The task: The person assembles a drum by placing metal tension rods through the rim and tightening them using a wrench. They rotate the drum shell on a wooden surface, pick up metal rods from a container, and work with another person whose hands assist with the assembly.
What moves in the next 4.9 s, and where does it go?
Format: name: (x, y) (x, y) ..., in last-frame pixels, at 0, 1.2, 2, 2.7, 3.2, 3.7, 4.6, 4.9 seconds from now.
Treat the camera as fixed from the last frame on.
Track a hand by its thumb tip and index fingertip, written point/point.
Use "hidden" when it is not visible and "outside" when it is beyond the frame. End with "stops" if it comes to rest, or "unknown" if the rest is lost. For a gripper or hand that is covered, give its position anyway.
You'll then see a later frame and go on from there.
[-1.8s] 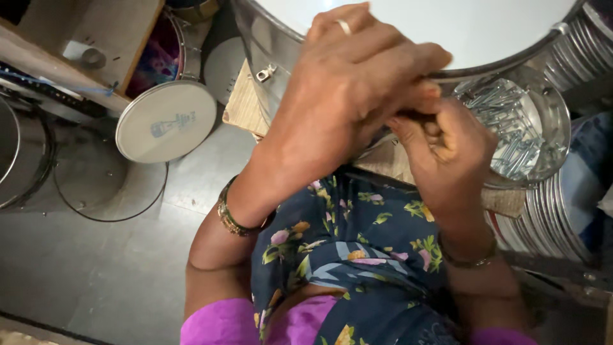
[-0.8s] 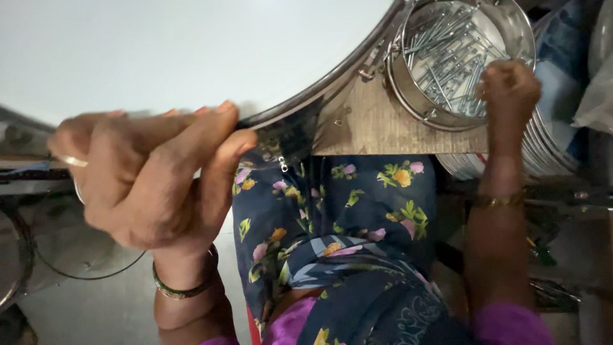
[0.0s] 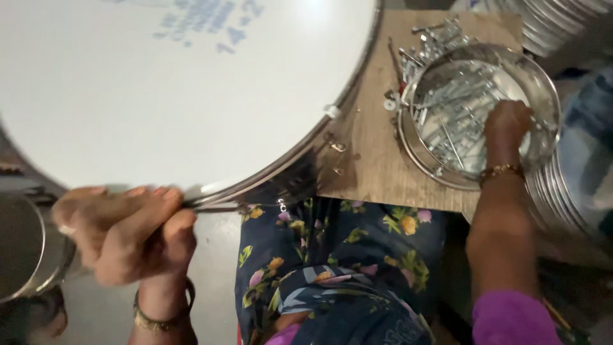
large steel drum with white head: (187, 81) (167, 151) (160, 146) (158, 143) (149, 146) (152, 147) (163, 148) (165, 144)
left hand: (194, 220)/(174, 204) (214, 187)/(178, 175) (220, 197)/(184, 172) (221, 197)/(188, 173) (215, 203)/(181, 178) (215, 200)/(184, 179) (223, 201)/(190, 177) (225, 200)/(195, 174)
right hand: (494, 109)/(500, 113) (292, 191)/(285, 178) (298, 187)/(281, 184) (292, 189)/(279, 193) (275, 197)/(292, 185) (265, 197)/(279, 184) (301, 187)/(297, 201) (298, 185)/(295, 207)

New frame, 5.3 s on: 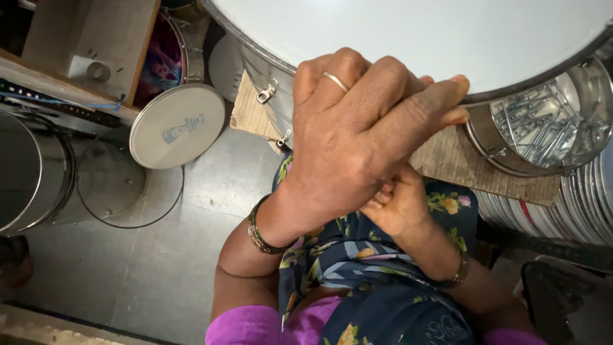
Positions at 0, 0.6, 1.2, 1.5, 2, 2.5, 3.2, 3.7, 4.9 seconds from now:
large steel drum with white head: (412, 38) (405, 40) (400, 38) (392, 39) (386, 40) (373, 45) (373, 48) (376, 42) (393, 38)
left hand: (457, 118)/(465, 75) (446, 119)/(455, 76) (434, 117)/(449, 77) (435, 123)/(444, 80) (431, 119)/(441, 79) (418, 124)/(432, 84) (421, 121)/(431, 83) (422, 122)/(430, 84) (433, 115)/(434, 77)
right hand: (397, 147)/(395, 173) (389, 154)/(387, 166) (404, 138)/(422, 144) (379, 153)/(398, 154) (401, 138)/(424, 149) (406, 140)/(429, 156) (399, 136)/(419, 150) (395, 141)/(416, 149) (367, 142)/(383, 139)

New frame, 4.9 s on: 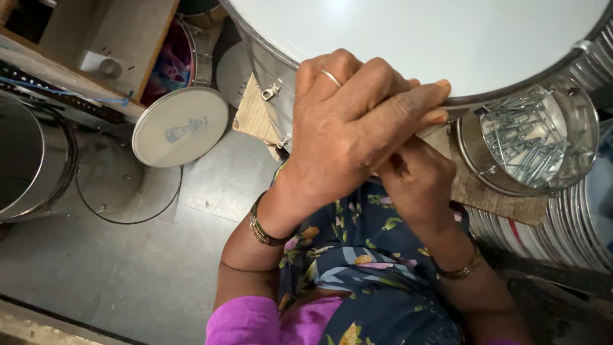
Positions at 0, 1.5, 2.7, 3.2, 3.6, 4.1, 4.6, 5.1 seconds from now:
large steel drum with white head: (412, 43) (411, 48) (406, 64) (400, 66) (397, 67) (394, 68) (335, 47) (337, 43)
hooked metal tension rod: hidden hidden (404, 114) (404, 117) (403, 119) (403, 122) (369, 115) (384, 108)
left hand: (443, 117)/(448, 81) (435, 104)/(438, 74) (367, 81)/(341, 29) unknown
right hand: (373, 145)/(389, 143) (370, 145)/(382, 149) (396, 146)/(396, 144) (494, 139)/(474, 147) (463, 143)/(447, 151) (444, 155)/(449, 137) (372, 180)/(421, 136) (390, 174)/(435, 129)

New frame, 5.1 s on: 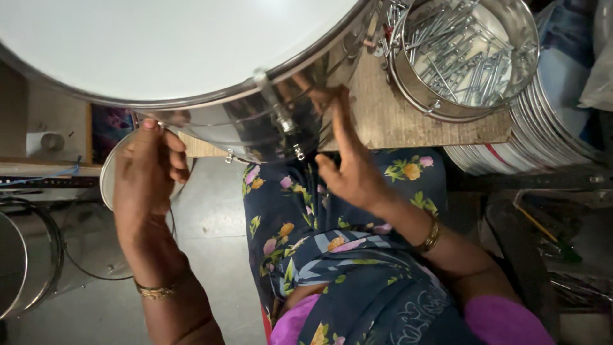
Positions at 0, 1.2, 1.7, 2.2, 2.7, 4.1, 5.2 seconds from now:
large steel drum with white head: (201, 48) (235, 17) (233, 13) (210, 18) (212, 74) (227, 62) (168, 32)
hooked metal tension rod: (273, 98) hidden outside outside hidden hidden hidden
left hand: (146, 120)/(177, 148) (213, 164)/(165, 97) (218, 150)/(186, 110) (219, 146)/(197, 111) (209, 115)/(188, 87) (296, 107)/(296, 71) (287, 85)/(267, 61)
right hand: (321, 154)/(342, 95) (493, 52)/(487, 54) (450, 62)/(463, 72) (467, 52)/(470, 55) (523, 23)/(518, 24) (325, 91)/(329, 90) (476, 60)/(477, 55)

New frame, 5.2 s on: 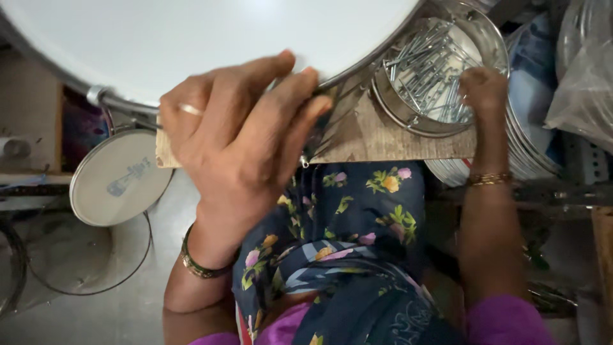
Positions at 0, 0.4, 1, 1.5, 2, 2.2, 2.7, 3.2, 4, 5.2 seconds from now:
large steel drum with white head: (211, 43) (236, 18) (225, 23) (252, 27) (241, 16) (243, 27) (262, 66) (257, 69) (259, 64) (255, 57)
left hand: (319, 98)/(306, 76) (324, 106)/(298, 85) (324, 112)/(302, 90) (340, 117)/(314, 88) (338, 116)/(312, 78) (333, 106)/(307, 72) (339, 96)/(322, 71) (342, 87)/(324, 65) (346, 100)/(327, 72) (348, 102)/(328, 71)
right hand: (463, 77)/(464, 73) (447, 86)/(444, 80) (439, 98)/(442, 102) (494, 61)/(489, 60) (367, 149)/(360, 144) (344, 156)/(334, 145) (336, 143)/(323, 131) (336, 135)/(318, 127) (336, 142)/(335, 140) (323, 136)/(336, 123)

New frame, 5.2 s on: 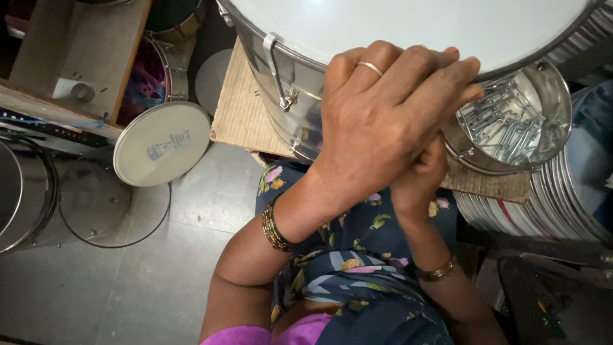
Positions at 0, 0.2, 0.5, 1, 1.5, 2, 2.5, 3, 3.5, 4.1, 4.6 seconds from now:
large steel drum with white head: (397, 34) (395, 30) (396, 26) (388, 24) (392, 22) (396, 21) (397, 21) (393, 17) (400, 17) (402, 34) (401, 29)
left hand: (476, 94)/(473, 58) (482, 95)/(472, 59) (479, 85)/(474, 54) (473, 78)/(459, 58) (464, 75)/(462, 55) (468, 78)/(461, 56) (467, 79)/(459, 59) (467, 80)/(460, 57) (465, 81)/(460, 60) stops
right hand: (391, 137)/(406, 128) (392, 138)/(405, 128) (393, 141)/(408, 133) (388, 135)/(406, 121) (401, 136)/(425, 117) (400, 136)/(443, 118) (387, 137)/(431, 118) (395, 131)/(446, 112) (411, 127)/(450, 118) (394, 138)/(436, 127) (393, 134)/(434, 124)

